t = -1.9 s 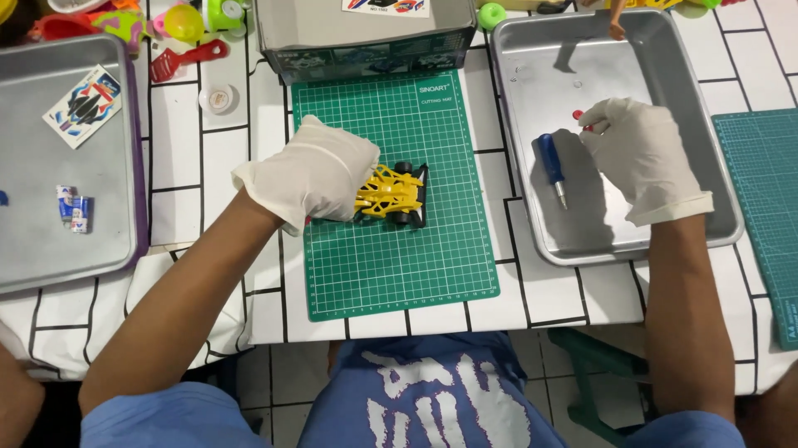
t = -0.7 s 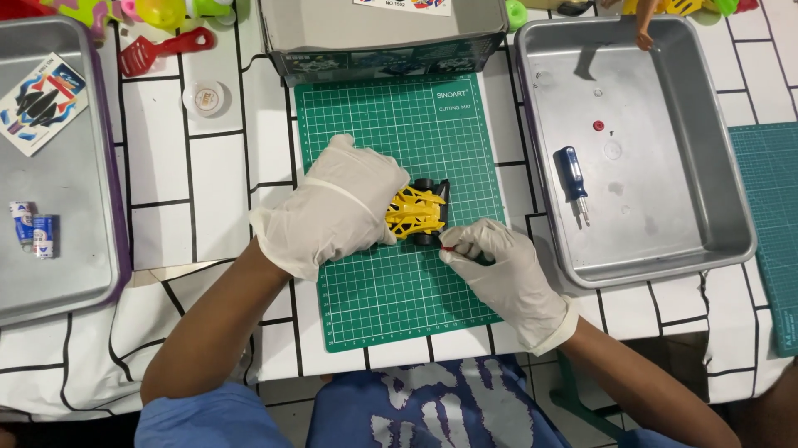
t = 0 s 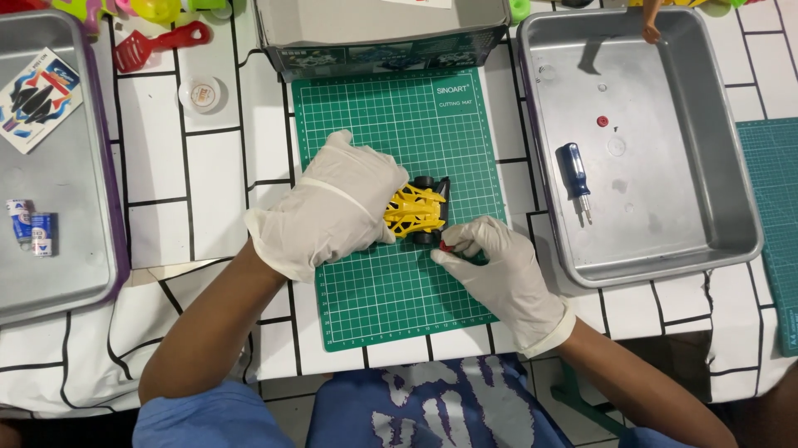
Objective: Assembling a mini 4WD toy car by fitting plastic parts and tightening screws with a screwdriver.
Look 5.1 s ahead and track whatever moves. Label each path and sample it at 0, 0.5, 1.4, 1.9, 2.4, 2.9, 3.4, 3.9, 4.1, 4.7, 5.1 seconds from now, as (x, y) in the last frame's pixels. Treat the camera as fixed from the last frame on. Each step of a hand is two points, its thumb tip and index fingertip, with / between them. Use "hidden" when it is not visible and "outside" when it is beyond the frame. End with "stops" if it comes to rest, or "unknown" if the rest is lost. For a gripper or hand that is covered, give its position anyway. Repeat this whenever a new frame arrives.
yellow and black mini 4WD car: (394, 213) (400, 212) (405, 214) (406, 210) (401, 229) (394, 226) (397, 230) stops
small red roller: (444, 246) (456, 248) (456, 248) (456, 248) (427, 287) (410, 296) stops
small red roller: (602, 121) (602, 121) (602, 121) hidden hidden hidden (459, 244) stops
left hand: (391, 242)/(380, 194) (397, 247)/(395, 190) (406, 247)/(405, 184) (403, 247)/(413, 177) (375, 247)/(424, 200) (385, 280)/(430, 198) (404, 271)/(423, 199) stops
right hand: (439, 256)/(446, 241) (469, 264)/(489, 281) (471, 264)/(463, 242) (597, 122)/(593, 102) (599, 110)/(596, 99) (529, 162)/(525, 138) (459, 254)/(450, 233) (456, 249)/(446, 229) (458, 249)/(448, 227) (454, 255)/(469, 250) (459, 259)/(487, 275)

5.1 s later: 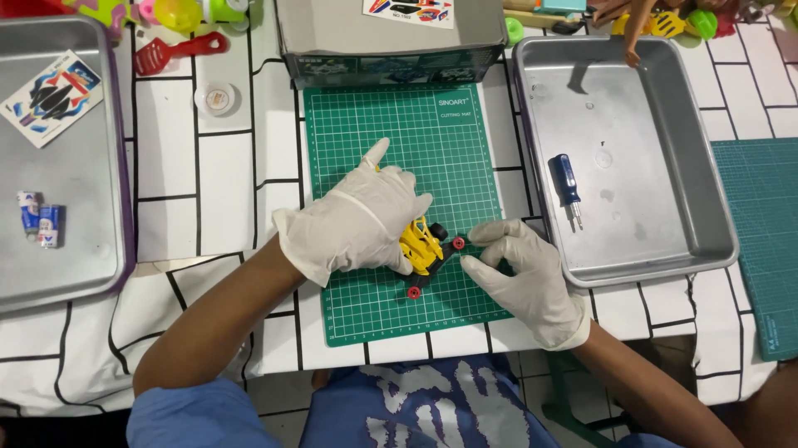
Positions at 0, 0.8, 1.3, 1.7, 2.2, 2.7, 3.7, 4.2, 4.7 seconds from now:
yellow and black mini 4WD car: (403, 231) (407, 220) (407, 217) (407, 229) (408, 224) (404, 218) (411, 218) (408, 200) (408, 200)
small red roller: (414, 292) (444, 267) (433, 273) (418, 293) (410, 285) (396, 281) stops
small red roller: (458, 244) (467, 208) (473, 221) (470, 251) (464, 247) stops
tiny metal screw: (602, 143) hidden hidden hidden hidden hidden hidden (515, 236) (508, 238)
left hand: (408, 272)/(427, 204) (397, 251)/(418, 193) (384, 247)/(426, 196) (378, 245)/(439, 215) (371, 246)/(437, 201) (381, 241)/(424, 219) (403, 241)/(454, 209) (507, 220)/(532, 218) (485, 216)/(517, 215)
right hand: (460, 257)/(486, 273) (614, 144)/(609, 143) (620, 139)/(610, 151) (610, 144)/(597, 150) (618, 140)/(601, 131) (485, 248)/(480, 247) (498, 233)/(497, 227) (521, 235)/(499, 227) (512, 239)/(522, 261)

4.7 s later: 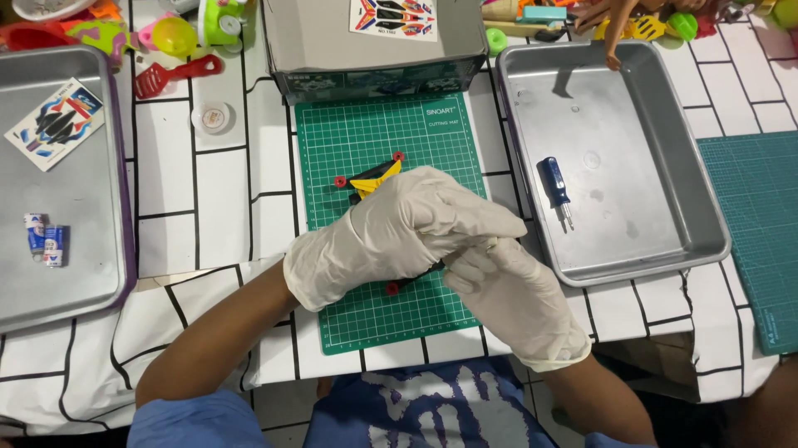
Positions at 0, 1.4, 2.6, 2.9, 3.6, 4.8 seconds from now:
yellow and black mini 4WD car: (391, 212) (399, 227) stops
left hand: (468, 222)/(500, 220) (422, 252)/(413, 231) (423, 251)/(436, 212) stops
right hand: (494, 243)/(506, 264) (450, 253)/(459, 255) (455, 254)/(447, 256) (450, 251)/(448, 255) (459, 244)/(450, 244) (448, 248)/(442, 250)

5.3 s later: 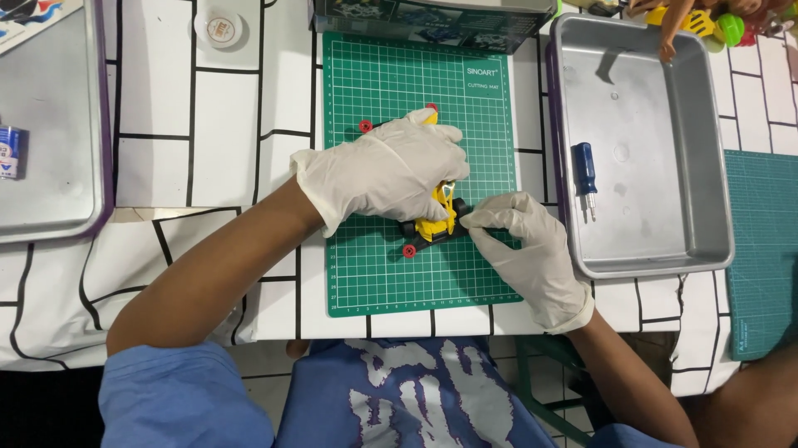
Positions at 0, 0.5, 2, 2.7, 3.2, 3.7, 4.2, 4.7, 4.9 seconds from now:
right hand: (467, 222)/(465, 223) (476, 232)/(464, 217) (472, 232)/(458, 214) (466, 232)/(455, 207) (468, 231)/(458, 207) (469, 236)/(460, 205) (471, 233)/(461, 204) (480, 227)/(472, 203) (475, 229)/(468, 204)

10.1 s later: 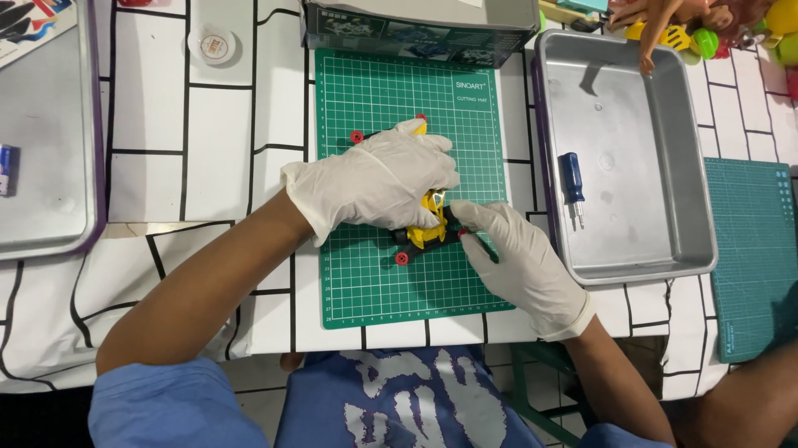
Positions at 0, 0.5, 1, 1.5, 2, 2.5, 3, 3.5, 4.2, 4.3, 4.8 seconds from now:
yellow and black mini 4WD car: (414, 198) (415, 198) (418, 198) (422, 183) (443, 184) (432, 186) stops
small red roller: (401, 259) (401, 259) (402, 259) (427, 248) (492, 218) (487, 214) (477, 224) stops
small red roller: (461, 233) (466, 235) (470, 238) (486, 211) (494, 156) (480, 152) (481, 161) stops
tiny metal screw: hidden hidden (469, 236) (485, 210) (493, 154) (480, 150) (481, 160) stops
left hand: (438, 226)/(448, 194) (438, 226)/(451, 194) (416, 227)/(464, 184) (422, 221)/(457, 174) (453, 227)/(449, 142) (444, 225)/(452, 146) (424, 217)/(443, 163) (428, 214)/(437, 173) (426, 214)/(443, 169) stops
right hand: (469, 240)/(456, 211) (468, 239)/(452, 217) (572, 86)/(565, 64) (551, 84)/(547, 69) (556, 91)/(551, 72) (601, 104)/(592, 79) (480, 214)/(488, 196) (477, 222)/(476, 205) (472, 220)/(476, 199) stops

